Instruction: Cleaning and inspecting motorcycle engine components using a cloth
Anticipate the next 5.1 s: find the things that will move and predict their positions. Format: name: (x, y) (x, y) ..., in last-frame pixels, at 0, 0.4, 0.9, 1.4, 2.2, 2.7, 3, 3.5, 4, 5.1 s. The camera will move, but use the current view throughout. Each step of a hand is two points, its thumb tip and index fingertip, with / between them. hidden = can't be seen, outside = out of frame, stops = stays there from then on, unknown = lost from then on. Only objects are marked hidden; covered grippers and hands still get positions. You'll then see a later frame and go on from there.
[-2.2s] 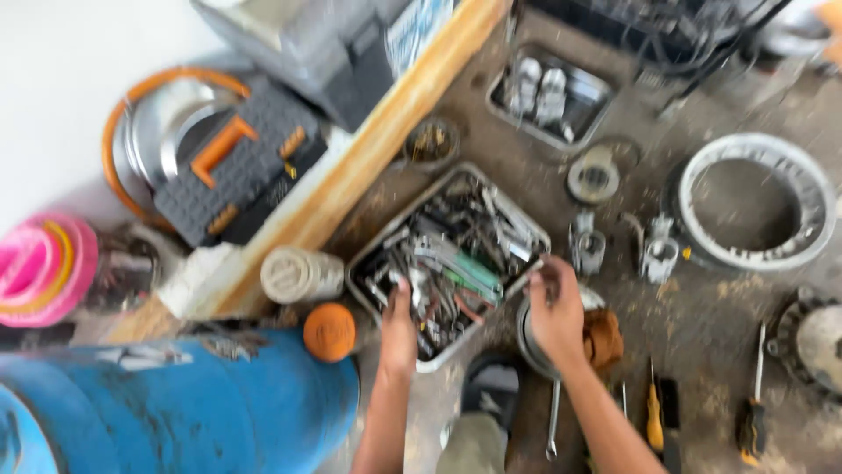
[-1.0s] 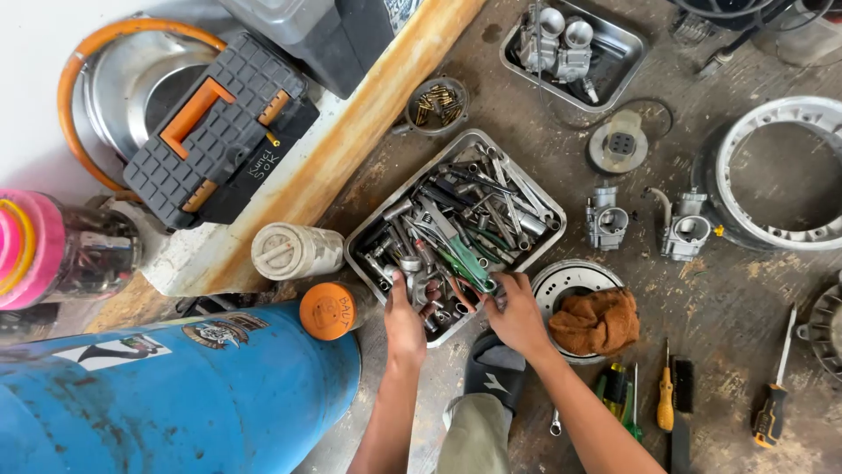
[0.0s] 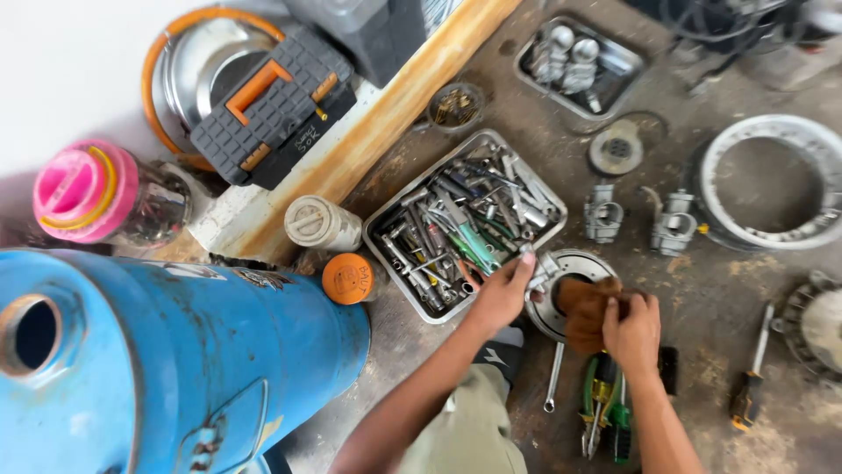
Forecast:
silver metal intake manifold: (539, 274) (629, 304) (733, 382) (697, 428) (724, 424) (724, 426) (752, 453) (765, 466) outside (690, 397)
orange-brown cloth: (588, 311) (589, 364) outside outside outside (754, 469) outside outside outside outside
left hand: (540, 256)/(544, 270) (625, 300)/(602, 279) (752, 378)/(733, 349) (790, 419)/(737, 423) (748, 441)/(703, 404) (745, 440)/(709, 406) (765, 473)/(746, 426) outside/(775, 443) outside/(810, 470) (682, 356)/(715, 382)
right hand: (611, 300)/(622, 301) (601, 350)/(610, 346) outside outside/(824, 411) (692, 420)/(729, 375) (692, 410)/(723, 355) (716, 411)/(706, 380) (725, 427)/(736, 383) (764, 446)/(765, 448) outside

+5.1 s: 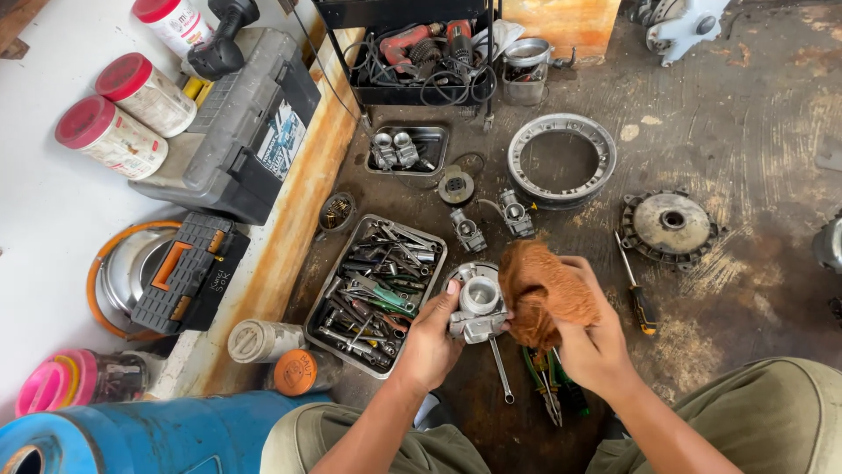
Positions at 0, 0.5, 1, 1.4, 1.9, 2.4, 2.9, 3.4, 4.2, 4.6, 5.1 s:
silver metal intake manifold: (479, 305) (482, 320) (486, 323) (490, 326) (492, 328) (484, 320) (477, 312) (481, 318) (477, 340) (475, 336) (483, 342)
orange-brown cloth: (541, 291) (528, 303) (525, 302) (523, 304) (517, 305) (519, 307) (535, 306) (539, 307) (534, 319) (530, 321) (535, 332)
left hand: (452, 284)/(490, 290) (460, 290)/(499, 307) (468, 292)/(507, 310) (471, 293)/(507, 306) (470, 298)/(500, 301) (461, 291)/(488, 299) (457, 282)/(478, 302) (463, 294)/(494, 299) (471, 332)/(474, 316) (468, 329)/(474, 314) (471, 334)/(472, 333)
right hand: (548, 308)/(543, 270) (525, 317)/(513, 286) (527, 315)/(519, 301) (530, 322)/(518, 300) (530, 326)/(522, 302) (523, 328)/(511, 308) (566, 306)/(557, 292) (591, 267)/(549, 264) (560, 313)/(541, 298) (514, 345)/(518, 306) (516, 346)/(517, 324)

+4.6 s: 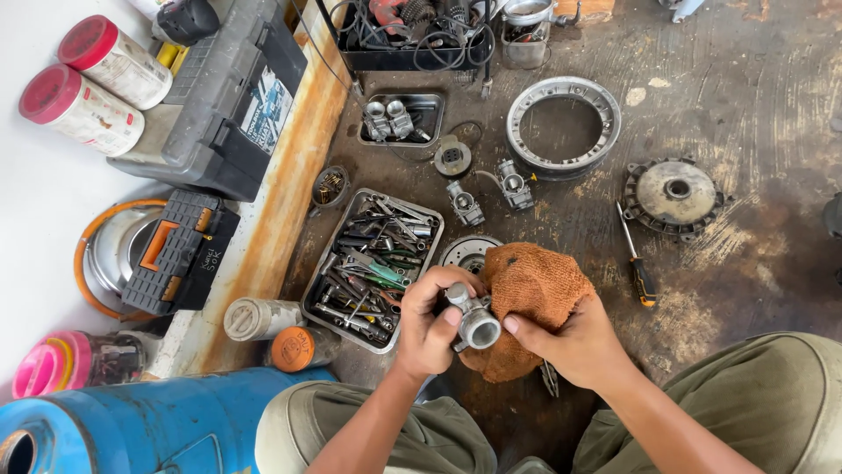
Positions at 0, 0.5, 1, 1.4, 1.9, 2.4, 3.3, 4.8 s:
silver metal intake manifold: (472, 319) (480, 325) (493, 334) (491, 341) (483, 340) (480, 333) (466, 297) (480, 289)
left hand: (464, 313)/(471, 296) (468, 317)/(469, 315) (482, 320)/(475, 323) (484, 325)/(478, 323) (477, 327)/(485, 324) (471, 315)/(484, 310) (447, 277)/(472, 269) (458, 282)/(472, 274)
right hand: (512, 325)/(516, 285) (514, 327)/(516, 304) (511, 326)/(513, 303) (512, 344)/(510, 316) (527, 350)/(520, 314) (507, 333)/(504, 319) (527, 294)/(524, 276) (500, 290)/(510, 281)

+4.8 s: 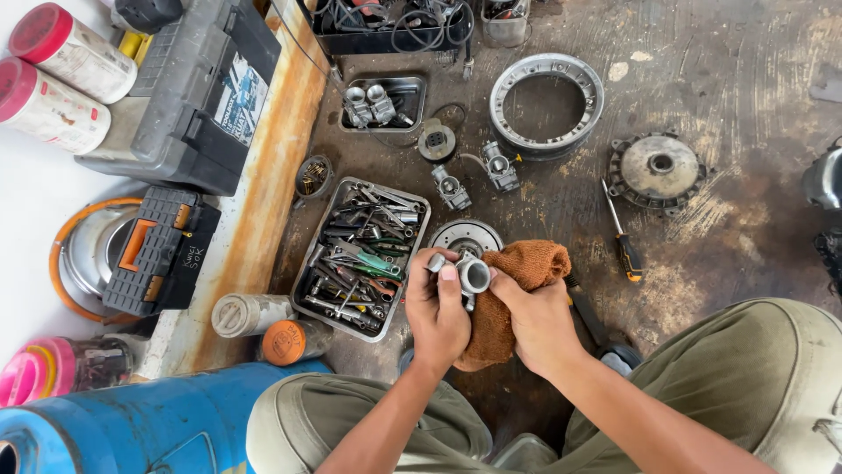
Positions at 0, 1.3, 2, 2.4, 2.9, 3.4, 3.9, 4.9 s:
silver metal intake manifold: (464, 275) (468, 285) (480, 301) (480, 299) (473, 291) (467, 280) (464, 280) (451, 267)
orange-brown cloth: (516, 284) (552, 225) (523, 252) (527, 261) (533, 242) (548, 244) (547, 254) (534, 258)
left hand: (442, 268)/(456, 260) (437, 253)/(466, 253) (450, 268)/(486, 267) (451, 267)/(487, 258) (444, 262)/(471, 261) (439, 263)/(462, 256) (430, 264)/(455, 255) (401, 254)/(445, 238)
right hand: (486, 274)/(495, 266) (526, 275)/(538, 246) (521, 288)/(509, 276) (514, 288)/(509, 281) (568, 239)/(541, 235) (569, 252)/(546, 238) (558, 265)/(542, 272) (528, 254)/(540, 293)

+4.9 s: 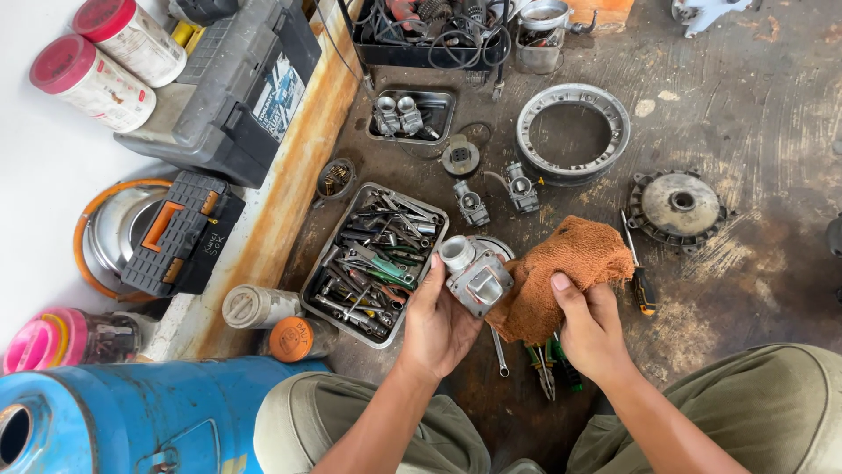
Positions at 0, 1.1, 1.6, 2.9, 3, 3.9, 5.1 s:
silver metal intake manifold: (475, 275) (408, 254) (369, 242) (334, 248) (333, 247) (482, 263) (511, 289)
orange-brown cloth: (559, 274) (587, 258) (509, 275) (458, 325) (458, 325) (475, 338) (475, 338)
left hand: (429, 257)/(471, 247) (359, 233)/(409, 213) (328, 222)/(349, 222) (292, 230)/(320, 227) (291, 232)/(318, 225) (471, 262)/(477, 241) (459, 257)/(500, 266)
right hand: (554, 270)/(563, 308) (589, 250)/(594, 235) (491, 282)/(489, 271) (468, 319)/(466, 296) (469, 318)/(467, 293) (497, 273)/(496, 213) (528, 315)/(529, 279)

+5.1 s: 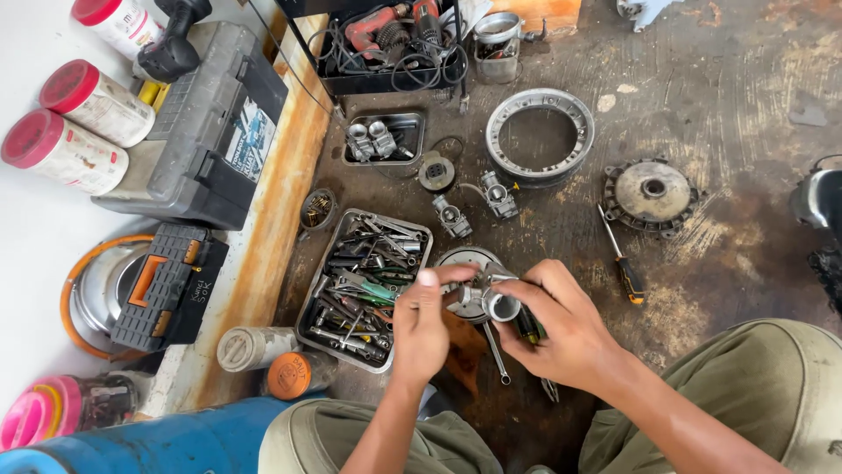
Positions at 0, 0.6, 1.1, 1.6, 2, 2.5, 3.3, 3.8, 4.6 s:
silver metal intake manifold: (484, 298) (486, 300) (498, 307) (436, 274) (406, 268) (412, 281) (451, 287) (457, 301) (444, 309)
orange-brown cloth: (463, 353) (463, 353) (463, 353) (463, 353) (467, 344) (497, 295) (486, 308) (489, 302) (481, 325)
left hand: (430, 273)/(472, 277) (468, 311)/(474, 276) (481, 312)/(485, 295) (469, 292)/(418, 241) (444, 278)/(390, 239) (455, 277)/(400, 252) (457, 303)/(427, 269) (425, 279)/(454, 272) (408, 291)/(440, 277)
right hand: (505, 321)/(498, 286) (509, 310)/(497, 278) (516, 307)/(499, 278) (464, 263)/(449, 227) (482, 355)/(477, 346) (520, 296)/(508, 272) (475, 322)/(497, 304) (488, 322)/(497, 264) (467, 331)/(464, 302)

